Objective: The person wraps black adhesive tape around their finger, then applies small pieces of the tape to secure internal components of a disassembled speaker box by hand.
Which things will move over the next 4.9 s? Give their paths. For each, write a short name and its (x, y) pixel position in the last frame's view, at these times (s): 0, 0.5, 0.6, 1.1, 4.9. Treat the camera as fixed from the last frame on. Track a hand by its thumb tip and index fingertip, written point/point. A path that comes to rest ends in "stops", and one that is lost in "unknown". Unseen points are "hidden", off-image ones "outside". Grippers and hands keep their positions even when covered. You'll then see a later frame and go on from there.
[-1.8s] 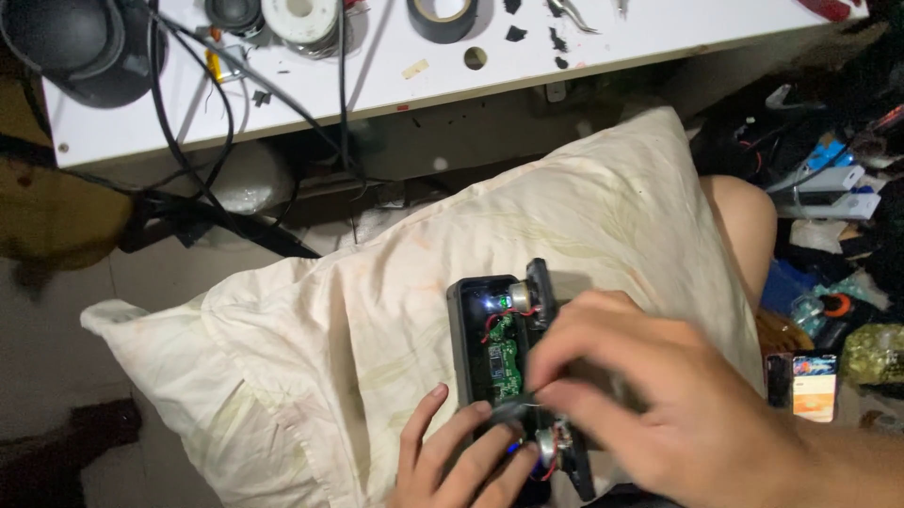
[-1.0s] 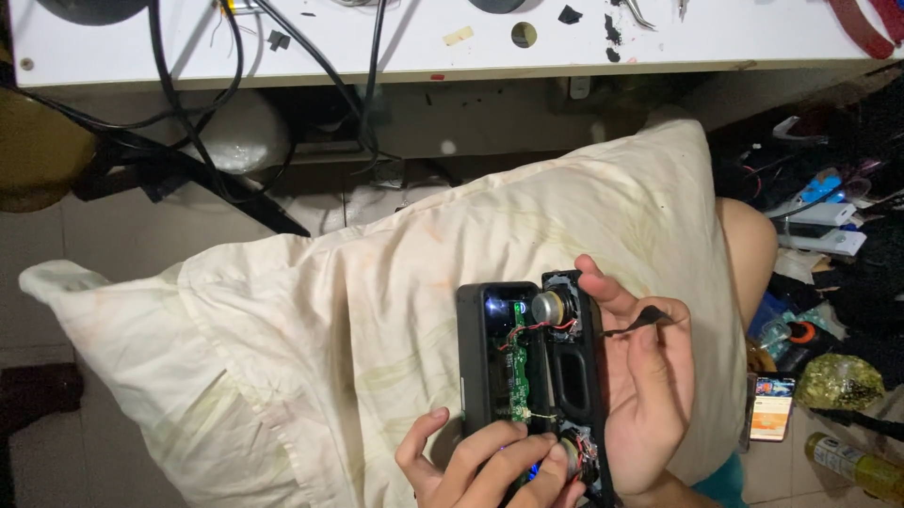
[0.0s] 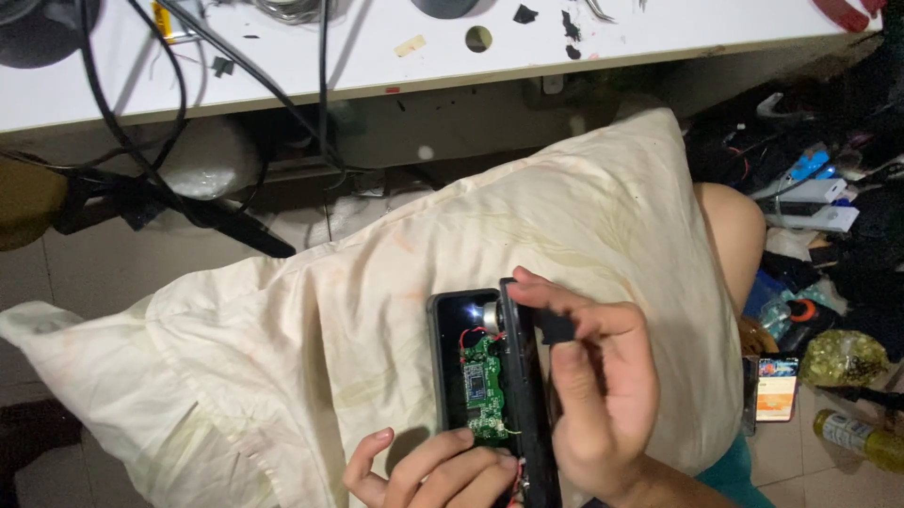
black speaker housing with circuit board: (470, 392) (471, 390) (469, 390) (470, 385) (488, 391)
black speaker panel with two drivers: (525, 392) (526, 388) (525, 386) (528, 376) (536, 355)
small piece of black tape: (555, 326) (564, 318) (568, 313) (586, 300) (596, 284)
left hand: (494, 459)/(513, 463) (500, 459)/(514, 455) (499, 462)/(516, 456) (496, 458)/(532, 460) (497, 441)/(507, 452)
right hand: (568, 344)/(567, 339) (573, 338)/(572, 334) (577, 334)/(574, 331) (588, 326)/(577, 315) (597, 306)/(584, 307)

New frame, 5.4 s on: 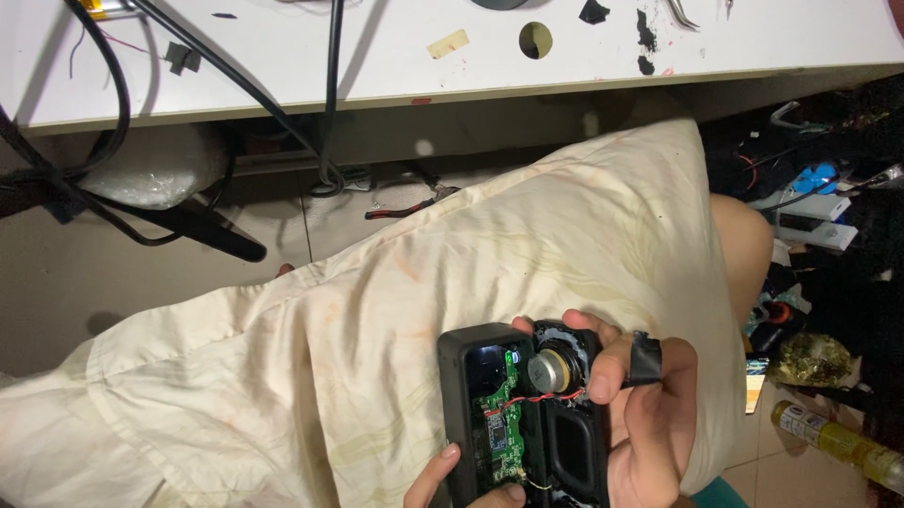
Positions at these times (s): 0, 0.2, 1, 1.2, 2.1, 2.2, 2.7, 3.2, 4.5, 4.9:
black speaker housing with circuit board: (487, 426) (487, 427) (483, 430) (483, 432) (490, 433) (492, 435) (497, 449) (512, 503) (509, 461) (514, 460)
black speaker panel with two drivers: (572, 437) (571, 437) (571, 436) (572, 436) (579, 441) (580, 446) (577, 399) (589, 413) (598, 374) (598, 374)
small piece of black tape: (644, 358) (643, 359) (644, 360) (643, 360) (639, 374) (635, 386) hidden hidden hidden hidden
left hand: (509, 480)/(522, 495) (522, 490)/(497, 477) (529, 493)/(454, 461) (527, 495)/(458, 463) outside/(456, 472) outside/(459, 471) outside/(461, 491) outside outside outside
right hand: (648, 385)/(631, 383) (646, 387)/(629, 381) (645, 388)/(630, 383) (647, 390)/(630, 381) (648, 397)/(636, 397) (647, 402)/(637, 404) outside outside (552, 506)/outside outside

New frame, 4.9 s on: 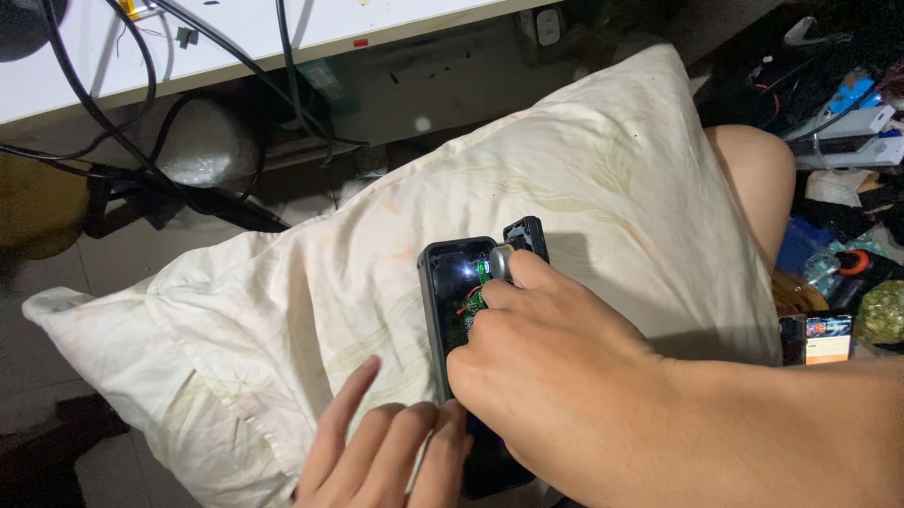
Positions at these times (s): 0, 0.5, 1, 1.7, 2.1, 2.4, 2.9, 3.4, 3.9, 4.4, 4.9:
black speaker housing with circuit board: (451, 327) (454, 332) (456, 334) (457, 338) (455, 335) (456, 334) (457, 336) (454, 337) (449, 350) (463, 357) (462, 359)
black speaker panel with two drivers: (525, 240) (525, 240) (525, 240) (525, 240) (525, 240) (525, 240) (525, 240) (525, 240) (525, 240) (524, 354) (523, 353)
left hand: (442, 404)/(447, 422) (501, 474)/(471, 423) (456, 450)/(464, 414) (472, 459)/(473, 419) (474, 446)/(451, 418) (476, 435)/(474, 416) (471, 452)/(473, 400) (481, 436)/(461, 409) (485, 421)/(456, 410) (451, 389)/(449, 435) (453, 397)/(449, 425)
right hand: (518, 406)/(521, 418) (512, 403)/(525, 424) (508, 404)/(512, 423) (510, 398)/(515, 420) (507, 388)/(515, 413) (494, 386)/(500, 394) (501, 381)/(502, 389) (491, 372)/(501, 388) (503, 392)/(499, 379) (529, 364)/(514, 295) (526, 362)/(512, 278)

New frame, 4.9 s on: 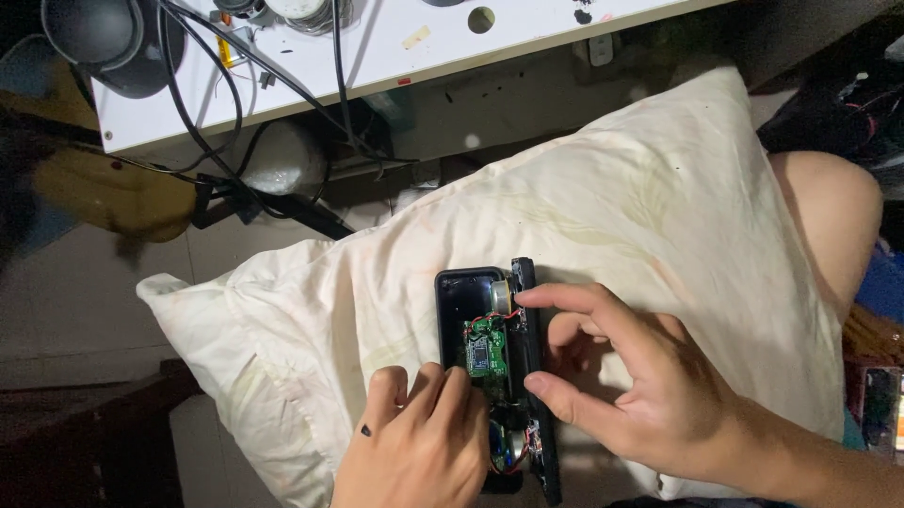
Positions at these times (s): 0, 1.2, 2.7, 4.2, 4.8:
black speaker housing with circuit board: (477, 370) (479, 372) (479, 351) (486, 372) (477, 374)
black speaker panel with two drivers: (533, 373) (535, 375) (537, 380) (546, 379) (552, 373)
left hand: (464, 405)/(460, 430) (470, 411)/(458, 433) (489, 419)/(481, 423) (509, 473)/(489, 424) (486, 472)/(480, 432)
right hand: (535, 381)/(527, 299) (535, 383)/(551, 317) (538, 386)/(558, 322) (553, 387)/(572, 322) (576, 381)/(582, 307)

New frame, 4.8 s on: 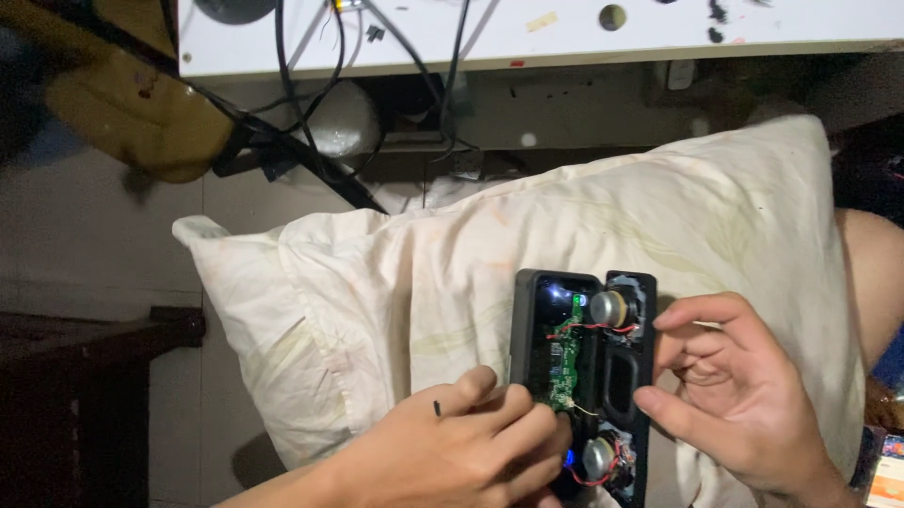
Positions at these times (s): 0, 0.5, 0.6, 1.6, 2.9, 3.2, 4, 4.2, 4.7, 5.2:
left hand: (565, 476)/(549, 434) (543, 427)/(563, 420) (547, 425)/(565, 416) (523, 421)/(523, 428) (545, 423)/(567, 415) (542, 412)/(561, 415) (561, 453)/(572, 421) (544, 441)/(567, 421) (536, 428)/(567, 420) (544, 435)/(549, 424)
right hand: (643, 398)/(663, 326) (658, 400)/(679, 320) (660, 400)/(683, 319) (650, 406)/(675, 328) (642, 409)/(666, 334) (642, 409)/(664, 333) (633, 407)/(656, 333) stops

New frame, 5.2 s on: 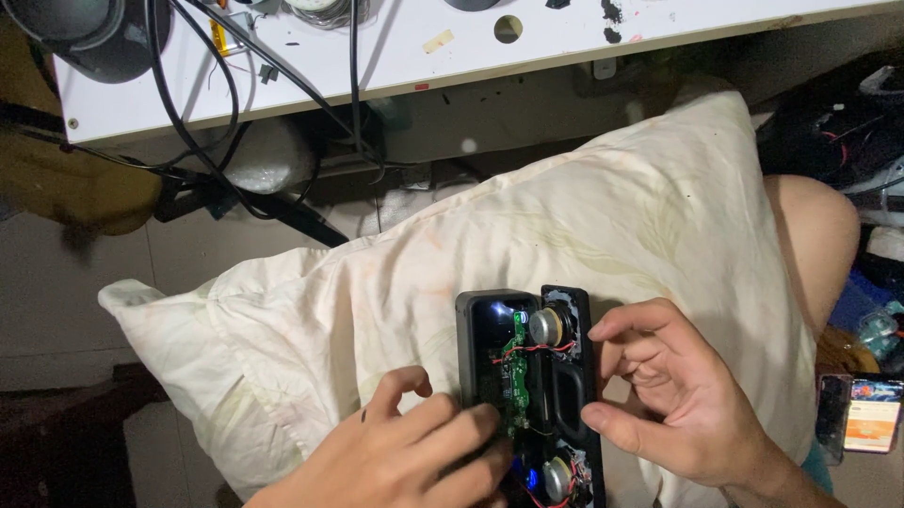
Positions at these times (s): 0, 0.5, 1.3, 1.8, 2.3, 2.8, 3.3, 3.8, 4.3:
black speaker housing with circuit board: (501, 392) (503, 388) (507, 382) (510, 387) (502, 390) (495, 373) (492, 373) (497, 376) (499, 377)
left hand: (494, 464)/(501, 449) (499, 434)/(489, 447) (500, 420)/(494, 462) (488, 424)/(489, 471) (473, 426)/(472, 473) (500, 430)/(497, 471) (516, 435)/(500, 449) (512, 439)/(502, 457) (511, 435)/(501, 456)
right hand: (587, 414)/(599, 337) (588, 413)/(596, 335) (573, 424)/(584, 349) (573, 427)/(585, 352) (572, 423)/(584, 350) stops

